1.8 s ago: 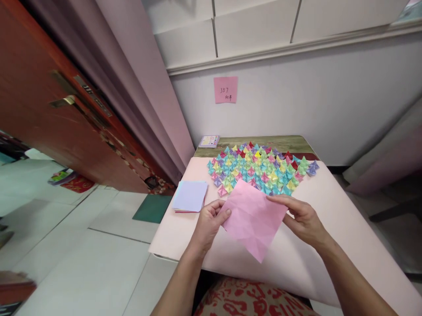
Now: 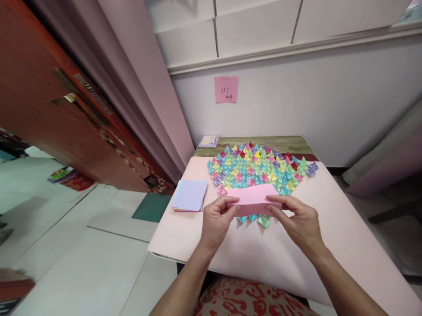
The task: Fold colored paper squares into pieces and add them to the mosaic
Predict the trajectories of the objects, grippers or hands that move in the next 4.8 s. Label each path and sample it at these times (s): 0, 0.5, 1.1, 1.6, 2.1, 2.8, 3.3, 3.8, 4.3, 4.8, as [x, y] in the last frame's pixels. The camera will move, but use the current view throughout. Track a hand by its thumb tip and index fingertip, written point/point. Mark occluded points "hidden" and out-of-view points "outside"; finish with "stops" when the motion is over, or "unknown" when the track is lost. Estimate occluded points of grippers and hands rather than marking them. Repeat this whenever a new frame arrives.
pink paper square: [253, 199] [256, 216] [252, 209] [245, 188] [242, 196] [251, 192] [246, 180] [236, 193] [243, 199] [238, 195]
left hand: [240, 206]/[239, 200] [240, 207]/[238, 210] [238, 200]/[234, 201] [242, 191]/[240, 190] [241, 193]/[241, 190] [254, 189]/[248, 191] [242, 189]/[244, 190] [243, 194]/[239, 190] [251, 201]/[248, 197] [240, 198]/[237, 193]
right hand: [269, 206]/[267, 199] [269, 201]/[269, 204] [263, 195]/[264, 199] [262, 181]/[262, 184] [254, 188]/[252, 188] [258, 179]/[255, 179] [258, 181]/[257, 179] [258, 198]/[250, 185] [258, 204]/[255, 200] [266, 191]/[257, 179]

